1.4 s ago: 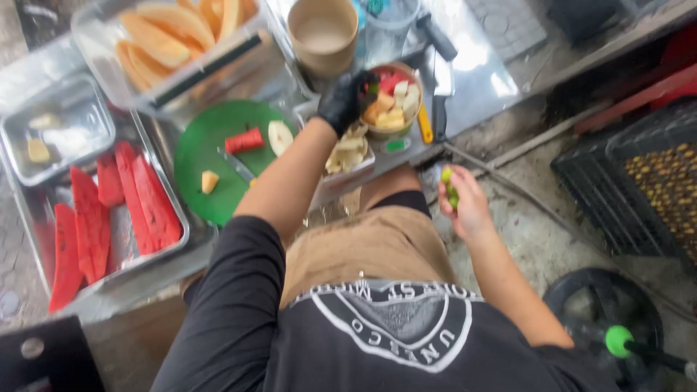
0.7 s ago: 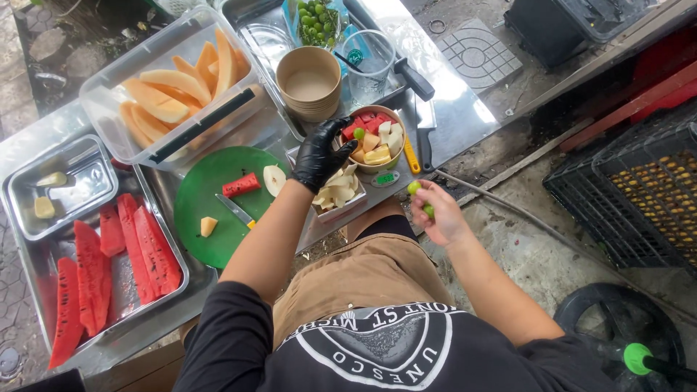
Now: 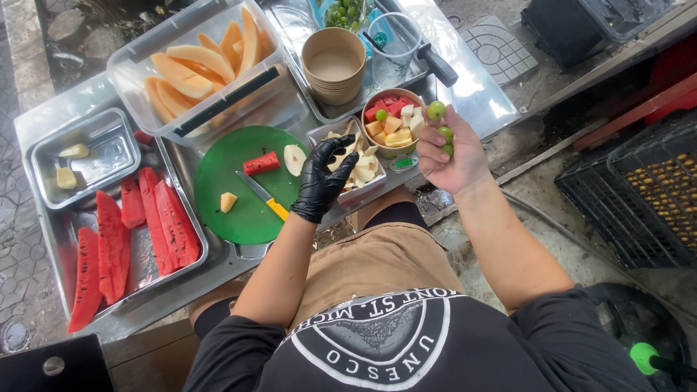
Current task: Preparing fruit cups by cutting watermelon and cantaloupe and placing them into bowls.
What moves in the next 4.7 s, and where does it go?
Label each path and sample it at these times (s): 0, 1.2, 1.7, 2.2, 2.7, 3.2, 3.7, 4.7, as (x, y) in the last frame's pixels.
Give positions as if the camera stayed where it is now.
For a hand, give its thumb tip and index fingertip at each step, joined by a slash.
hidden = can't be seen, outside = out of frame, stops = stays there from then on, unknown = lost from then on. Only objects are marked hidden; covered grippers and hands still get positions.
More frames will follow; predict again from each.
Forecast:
handful of green grapes: (442, 127) (431, 145) (429, 105) (401, 115) (426, 116) (377, 124) (370, 128) (411, 118)
left hand: (357, 159)/(353, 141) (359, 171)/(357, 155) (356, 171)/(355, 156) stops
right hand: (453, 108)/(427, 114) (443, 122)/(428, 128) (436, 100)/(428, 95) (400, 119)/(399, 105) (427, 105)/(422, 100) (386, 127)/(383, 111) (380, 128)/(381, 118) (423, 116)/(423, 100)

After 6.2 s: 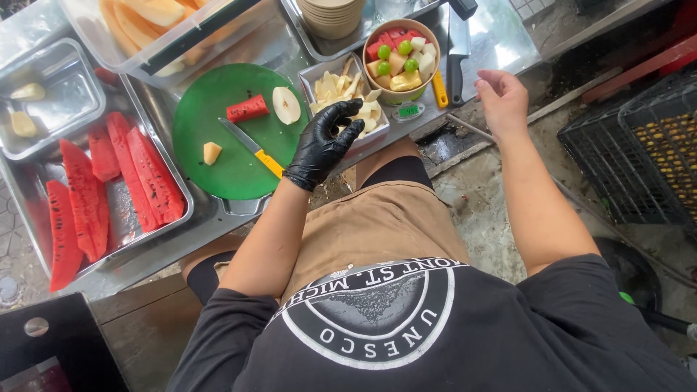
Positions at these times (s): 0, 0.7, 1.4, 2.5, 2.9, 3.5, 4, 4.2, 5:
paper bowl of mixed fruit: (401, 59) (408, 48) (412, 28) outside hidden hidden hidden hidden hidden
left hand: (362, 126)/(359, 106) (373, 45)/(372, 44) (374, 35)/(376, 34) (96, 42)/(95, 30) outside outside outside outside outside
right hand: (478, 80)/(479, 71) (442, 55)/(433, 49) (455, 36)/(438, 33) outside outside unknown

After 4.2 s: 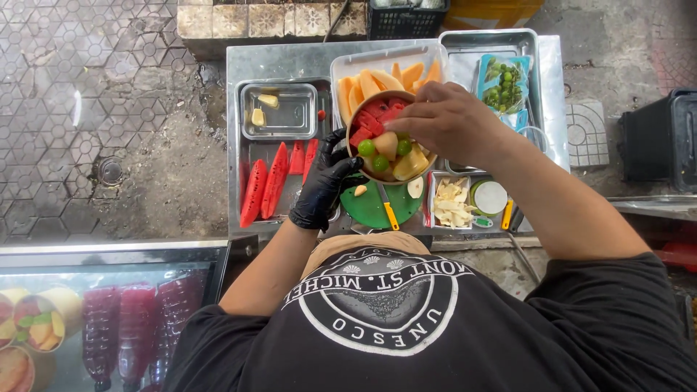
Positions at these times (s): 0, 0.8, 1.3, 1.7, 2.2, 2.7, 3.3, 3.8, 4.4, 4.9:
paper bowl of mixed fruit: (391, 137) (394, 140) (387, 137) (384, 141) (386, 135) (375, 146) (355, 197) (349, 225) (207, 387) outside
left hand: (357, 160)/(351, 130) (355, 162)/(351, 133) (355, 161)/(350, 133) (357, 163)/(349, 135) (354, 158)/(349, 131) (338, 173)/(329, 146) (332, 221)/(315, 194) (323, 269)/(304, 235) outside outside
right hand: (416, 138)/(388, 126) (413, 142)/(409, 134) (385, 159)/(379, 148) (367, 157)/(368, 147) (379, 169)/(378, 161) (538, 16)/(528, 18) (462, 91)/(462, 89) (452, 55)/(451, 66) (210, 332)/(196, 344) (149, 372)/outside

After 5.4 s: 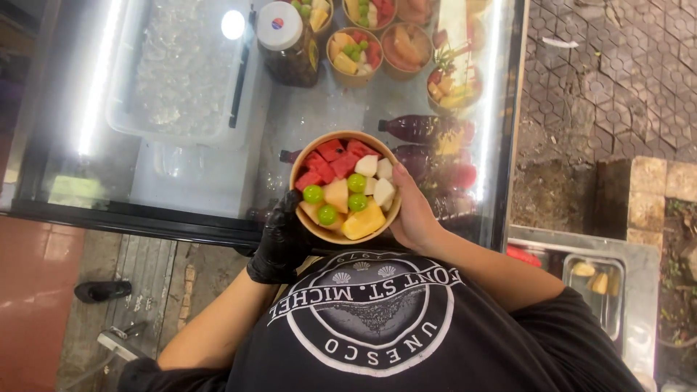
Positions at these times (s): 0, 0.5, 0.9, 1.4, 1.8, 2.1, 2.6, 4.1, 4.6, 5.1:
paper bowl of mixed fruit: hidden (269, 99) (247, 75) (280, 100) (375, 42) (389, 50) (360, 61) (382, 67) (383, 63) (372, 51)
clear plastic lid: hidden (319, 150) (299, 139) (327, 152) hidden hidden hidden hidden hidden hidden
sliding glass display case door: (272, 98) (303, 58) (299, 41) (301, 14) (309, 6) stops
bottle of red juice: (427, 130) (427, 130) (427, 130) (427, 130) (427, 130) (437, 140) (428, 145) (422, 152) (422, 152) (417, 147)
left hand: (294, 193)/(322, 182) (213, 165)/(240, 147) (193, 145)/(222, 124) (208, 139)/(242, 127) (299, 113)/(325, 112) (326, 121)/(345, 122) (329, 120)/(346, 125) (378, 123)/(370, 113) (376, 120)/(370, 117) (374, 128)/(359, 122)
right hand: (398, 165)/(367, 159) (324, 170)/(316, 137) (323, 183)/(301, 168) (319, 84)/(306, 66) (410, 99)/(412, 96) (408, 154)/(399, 126) (404, 163)/(398, 136) (414, 176)/(399, 148) stops

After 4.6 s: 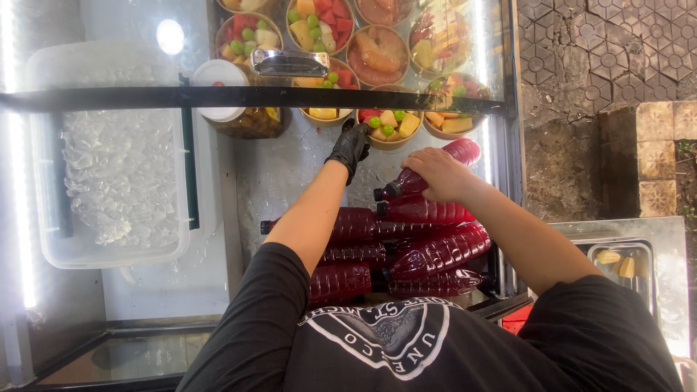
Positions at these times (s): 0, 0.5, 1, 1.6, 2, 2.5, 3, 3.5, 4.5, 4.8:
sliding glass display case door: (267, 47) (267, 47) (267, 47) (267, 47) (267, 47) (259, 25) (260, 71) (250, 144) (273, 154) (273, 154)
bottle of red juice: (433, 170) (431, 173) (427, 152) (416, 145) (431, 159) stops
left hand: (368, 126)/(359, 119) (369, 138)/(349, 129) (360, 148)/(368, 146) (366, 157)/(362, 147) (327, 227)/(325, 208) (231, 210)/(225, 183) (137, 202)/(123, 172) (132, 254)/(45, 262) (367, 262)/(367, 243) (457, 253)/(463, 226)
right hand: (428, 194)/(405, 165) (428, 199)/(406, 169) (403, 168)/(395, 150) (406, 158)/(412, 135) (424, 56)/(430, 40) (303, 21)/(305, 17) (322, 129)/(317, 127) (332, 232)/(318, 227) (429, 260)/(434, 243) (453, 244)/(461, 228)

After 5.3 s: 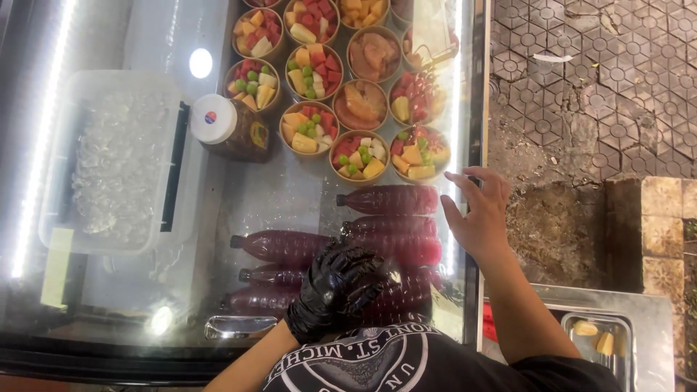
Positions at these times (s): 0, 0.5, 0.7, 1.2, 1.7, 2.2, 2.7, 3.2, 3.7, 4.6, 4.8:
left hand: (372, 292)/(379, 271) (365, 286)/(369, 255) (359, 277)/(363, 250) (360, 274)/(363, 252) (355, 284)/(355, 256) (358, 283)/(359, 258) (362, 283)/(366, 258) (363, 279)/(367, 261) (361, 278)/(365, 260) stops
right hand: (445, 200)/(447, 176) (436, 167)/(468, 122) (424, 175)/(462, 119) (385, 191)/(398, 157) (337, 214)/(339, 188) (366, 203)/(389, 166) (379, 196)/(394, 165) (388, 206)/(401, 177) (378, 187)/(418, 143) (405, 207)/(457, 176) (383, 202)/(426, 166)

